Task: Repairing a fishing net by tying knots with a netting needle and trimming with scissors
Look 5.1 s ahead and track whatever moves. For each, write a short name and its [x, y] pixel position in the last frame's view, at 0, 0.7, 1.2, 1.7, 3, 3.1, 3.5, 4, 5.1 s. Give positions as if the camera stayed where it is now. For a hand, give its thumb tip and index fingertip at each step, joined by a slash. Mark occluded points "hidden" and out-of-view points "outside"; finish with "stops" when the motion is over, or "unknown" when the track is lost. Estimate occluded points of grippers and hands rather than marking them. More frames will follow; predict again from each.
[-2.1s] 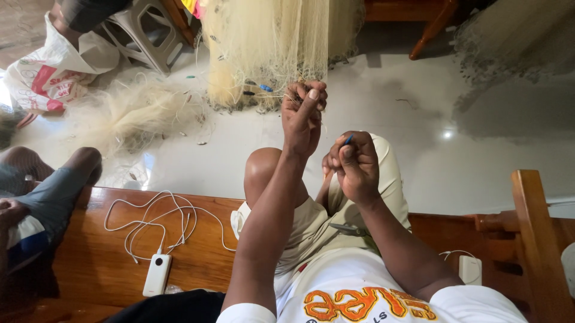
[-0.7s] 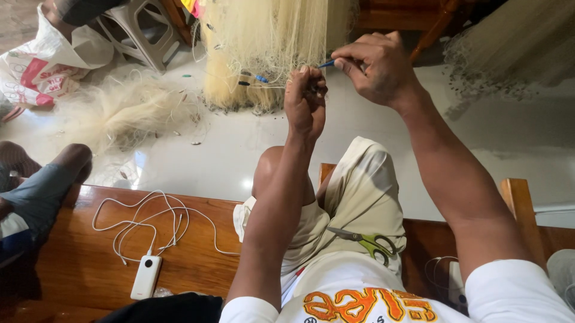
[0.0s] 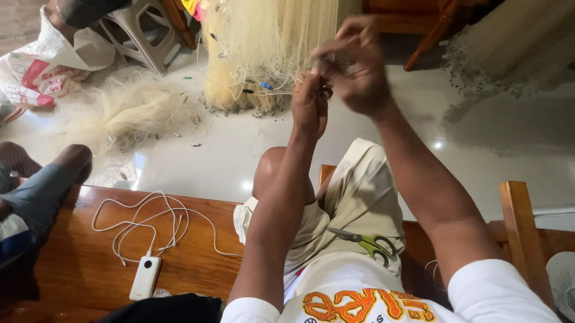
blue netting needle: [329, 63] [394, 116] [371, 104] [358, 79] [338, 91] [332, 117] [337, 172] [366, 79] [337, 118]
cream fishing net with weights: [275, 43] [277, 47] [284, 46] [287, 43] [284, 39] [283, 40] [285, 45] [287, 45] [287, 41]
left hand: [317, 71]/[315, 81] [319, 78]/[313, 92] [315, 75]/[316, 87] [316, 79]/[329, 78] [302, 75]/[325, 90] [305, 75]/[326, 92] [344, 101]/[324, 99] [330, 85]/[329, 91] [335, 86]/[329, 93]
right hand: [320, 58]/[313, 55] [395, 124]/[392, 112] [373, 110]/[369, 102] [364, 78]/[359, 72] [328, 99]/[328, 91] [325, 124]/[322, 119] [329, 178]/[326, 164] [384, 74]/[367, 73] [347, 119]/[339, 113]

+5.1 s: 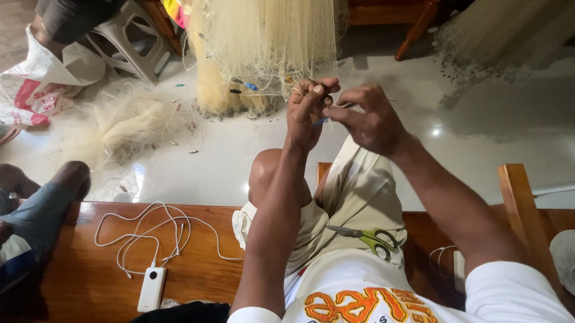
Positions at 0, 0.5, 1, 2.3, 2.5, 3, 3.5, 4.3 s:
blue netting needle: [323, 118] [317, 165] [290, 159] [330, 77] [328, 75] [312, 83] [342, 30] [333, 134]
left hand: [320, 86]/[315, 94] [333, 98]/[322, 103] [336, 91]/[317, 99] [300, 79]/[309, 86] [302, 81]/[304, 88] [309, 87]/[305, 92] [311, 85]/[310, 93] [330, 88]/[314, 104]
right hand: [334, 119]/[326, 114] [320, 166]/[307, 155] [296, 160]/[282, 146] [334, 71]/[328, 72] [335, 70]/[327, 72] [315, 88]/[308, 67] [340, 39]/[339, 32] [334, 145]/[330, 136]

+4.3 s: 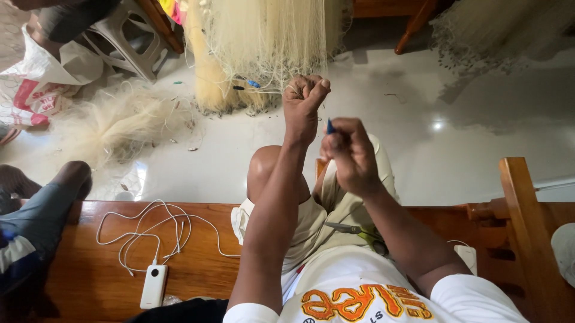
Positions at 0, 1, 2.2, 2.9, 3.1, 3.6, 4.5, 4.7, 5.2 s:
blue netting needle: [331, 128] [345, 80] [306, 90] [301, 91] [302, 91] [294, 73] [319, 75] [306, 78] [304, 81]
cream fishing net with weights: [267, 43] [265, 39] [267, 23] [259, 20] [257, 22] [263, 22] [265, 26] [262, 29] [258, 32]
left hand: [327, 82]/[311, 98] [305, 77]/[309, 74] [266, 80]/[275, 83] [272, 85]/[280, 86] [274, 85]/[285, 84] [290, 83]/[306, 84] [284, 79]/[288, 87] [283, 78]/[287, 88] [284, 81]/[289, 92]
right hand: [332, 140]/[328, 131] [350, 85]/[345, 82] [313, 94]/[308, 90] [309, 94]/[305, 92] [310, 93]/[307, 91] [295, 76]/[295, 67] [327, 77]/[321, 72] [314, 79]/[307, 74] [310, 81]/[303, 78]

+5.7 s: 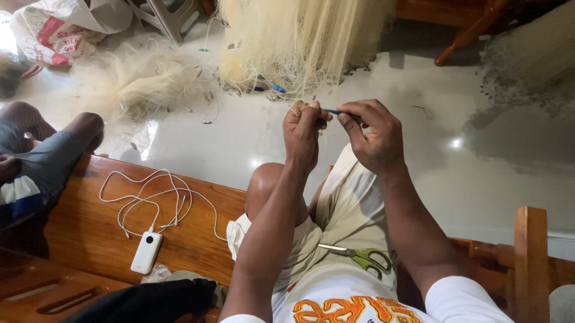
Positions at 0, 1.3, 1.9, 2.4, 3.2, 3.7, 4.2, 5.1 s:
blue netting needle: [338, 112] [386, 105] [431, 131] [451, 113] [342, 193] [339, 116] [334, 105] [420, 140]
cream fishing net with weights: [298, 45] [303, 52] [293, 58] [294, 58] [300, 55] [302, 52] [295, 52] [284, 58]
left hand: [315, 102]/[316, 116] [339, 117]/[322, 124] [333, 118]/[317, 126] [338, 122]/[325, 132] [326, 121]/[294, 124] [305, 102]/[302, 113] [308, 102]/[311, 111] [311, 117]/[305, 131]
right hand: [342, 113]/[339, 106] [381, 110]/[374, 97] [425, 142]/[422, 123] [439, 126]/[443, 115] [344, 196]/[337, 184] [350, 116]/[341, 109] [342, 107]/[336, 102] [412, 151]/[410, 139]

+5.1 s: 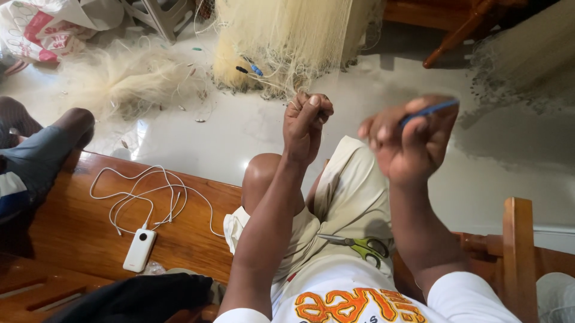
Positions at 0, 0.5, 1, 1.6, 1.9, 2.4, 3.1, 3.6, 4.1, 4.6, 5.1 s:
blue netting needle: [424, 111] [369, 119] [340, 99] [336, 84] [323, 110] [402, 165] [413, 119] [385, 157] [397, 165] [359, 198] [347, 139]
cream fishing net with weights: [291, 43] [299, 40] [304, 41] [304, 40] [301, 42] [291, 47] [294, 44] [299, 30] [308, 39] stops
left hand: [316, 100]/[310, 115] [331, 98]/[312, 115] [313, 89]/[310, 104] [313, 92]/[309, 103] [317, 94]/[317, 104] [324, 98]/[323, 109] [339, 94]/[317, 115] [347, 104]/[335, 101] [348, 106]/[326, 113] [374, 142]/[345, 120] [371, 124]/[373, 115]
right hand: [417, 122]/[414, 111] [368, 132]/[363, 125] [354, 96]/[340, 92] [343, 84]/[338, 80] [322, 118]/[317, 97] [401, 174]/[394, 160] [405, 132]/[395, 123] [380, 162]/[380, 146] [376, 172]/[384, 164] [341, 219]/[337, 180] [366, 150]/[381, 123]

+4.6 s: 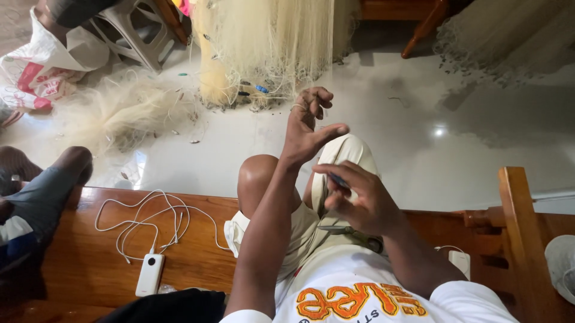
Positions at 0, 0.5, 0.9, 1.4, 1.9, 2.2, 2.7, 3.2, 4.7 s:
blue netting needle: [338, 180] [320, 129] [308, 126] [309, 122] [313, 123] [308, 124] [315, 125] [309, 125] [315, 123]
green-handled scissors: [354, 232] [354, 232] [354, 232] [360, 231] [379, 122] [356, 112] [360, 112] [370, 137] [382, 116]
cream fishing net with weights: [272, 45] [272, 44] [271, 40] [272, 42] [273, 41] [270, 40] [272, 38] [275, 37] [286, 37]
left hand: [347, 128]/[317, 112] [339, 111]/[341, 103] [300, 94]/[313, 90] [297, 90]/[314, 84] [303, 93]/[317, 85] [297, 94]/[312, 85] [309, 97]/[321, 88] [295, 89]/[312, 88] [299, 88]/[314, 96]
right hand: [323, 201]/[317, 167] [339, 136]/[347, 108] [363, 211]/[363, 199] [378, 243]/[363, 224] [388, 145]/[391, 113] [364, 130]/[368, 103] [368, 128]/[371, 100] [365, 155]/[376, 133] [385, 137]/[392, 105]

